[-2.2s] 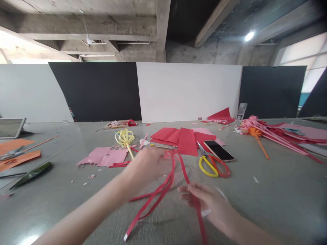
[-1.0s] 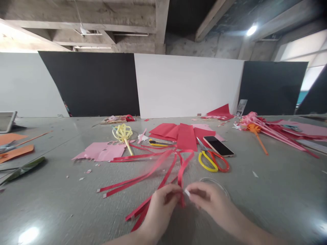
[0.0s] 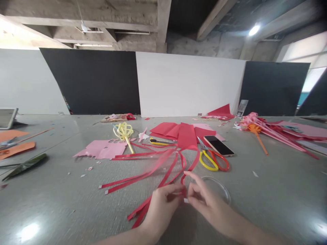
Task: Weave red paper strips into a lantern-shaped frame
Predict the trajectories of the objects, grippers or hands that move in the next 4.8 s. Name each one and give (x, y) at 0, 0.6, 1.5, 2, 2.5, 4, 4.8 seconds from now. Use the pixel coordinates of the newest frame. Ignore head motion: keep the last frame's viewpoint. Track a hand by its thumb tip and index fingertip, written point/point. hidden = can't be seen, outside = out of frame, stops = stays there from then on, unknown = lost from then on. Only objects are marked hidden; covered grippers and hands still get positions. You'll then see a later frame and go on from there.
left hand: (181, 199)/(188, 187) (183, 199)/(190, 190) (181, 202)/(184, 189) (182, 202)/(185, 189) (180, 200)/(188, 190) (182, 199)/(187, 202) (183, 200)/(185, 197)
right hand: (192, 196)/(184, 173) (191, 201)/(183, 178) (191, 199)/(188, 195) (191, 200)/(188, 201) (191, 202)/(187, 203) (194, 204)/(186, 207) (192, 197)/(188, 186)

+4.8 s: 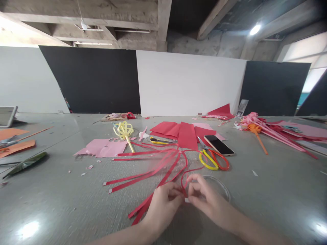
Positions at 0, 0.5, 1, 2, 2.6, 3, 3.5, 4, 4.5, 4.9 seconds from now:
red paper strip lantern frame: (165, 167) (165, 168) (165, 167) (166, 168) (164, 167) (160, 169) (153, 166) (151, 163) (149, 160) (152, 163)
left hand: (183, 199)/(186, 195) (183, 202)/(187, 202) (183, 201)/(185, 199) (183, 204)/(184, 208) (160, 196)/(159, 200) (124, 197)/(121, 197) (122, 136)/(123, 136) unknown
right hand: (192, 196)/(188, 185) (192, 199)/(186, 188) (192, 197)/(186, 186) (195, 202)/(192, 208) (196, 201)/(192, 210) (199, 196)/(196, 203) (200, 191)/(198, 195) (203, 189)/(200, 193) (198, 186)/(198, 191) (192, 203)/(193, 208)

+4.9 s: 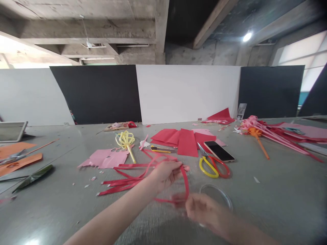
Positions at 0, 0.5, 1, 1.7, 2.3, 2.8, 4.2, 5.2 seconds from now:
red paper strip lantern frame: (151, 173) (157, 174) stops
left hand: (180, 162)/(184, 164) (178, 209)/(177, 214) (180, 204)/(182, 208) (180, 208)/(183, 200) (179, 207)/(174, 196) (182, 210)/(185, 216) (181, 202)/(183, 208) (184, 207)/(186, 215)
right hand: (190, 213)/(191, 218) (195, 190)/(198, 195) (190, 195)/(188, 199) (186, 208)/(183, 209) (188, 206)/(183, 184) (190, 200)/(185, 182) (189, 207)/(183, 184) (189, 214)/(182, 184)

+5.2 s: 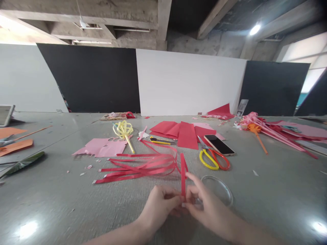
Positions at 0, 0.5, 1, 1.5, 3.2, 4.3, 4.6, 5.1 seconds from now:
red paper strip lantern frame: (158, 166) (159, 166) (159, 166) (159, 166) hidden (149, 157) stops
left hand: (185, 197)/(187, 204) (185, 205)/(187, 204) (181, 205)/(187, 203) (183, 205)/(184, 214) unknown
right hand: (190, 204)/(183, 174) (190, 202)/(183, 176) (190, 199)/(187, 204) (193, 205)/(191, 212) (190, 208)/(190, 218) (194, 186)/(195, 188) (195, 184)/(196, 188) (194, 186)/(197, 192)

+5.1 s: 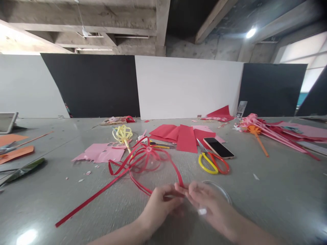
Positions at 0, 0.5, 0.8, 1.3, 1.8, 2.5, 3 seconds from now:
left hand: (184, 198)/(186, 197) (182, 192)/(182, 199) (181, 195)/(181, 201) (182, 200)/(179, 192) (183, 206)/(183, 204) (187, 208)/(185, 208) (186, 207)/(183, 208)
right hand: (191, 193)/(194, 198) (192, 189)/(192, 193) (187, 197)/(184, 202) (189, 193)/(187, 197) (189, 192)/(187, 195) (191, 189)/(189, 191) (191, 189)/(190, 189)

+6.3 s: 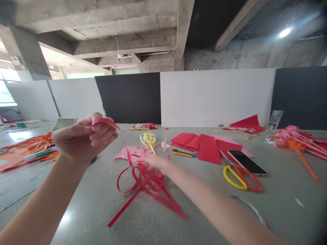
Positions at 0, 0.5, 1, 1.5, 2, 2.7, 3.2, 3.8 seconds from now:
red paper strip lantern frame: (146, 178) (135, 183) (169, 130) (192, 138) (192, 143) (196, 138) (199, 135) (197, 137)
left hand: (90, 133)/(95, 133) (93, 137)/(94, 139) (117, 144)/(120, 143) (150, 155)/(151, 153) (178, 131)/(178, 128) (172, 147)/(169, 152) (176, 163)/(176, 167) (181, 154)/(178, 148)
right hand: (142, 161)/(142, 161) (128, 162)/(126, 163) (181, 107)/(176, 109) (196, 109)/(188, 113) (196, 117)/(188, 118) (202, 107)/(195, 107) (207, 102)/(200, 102) (204, 104)/(201, 106)

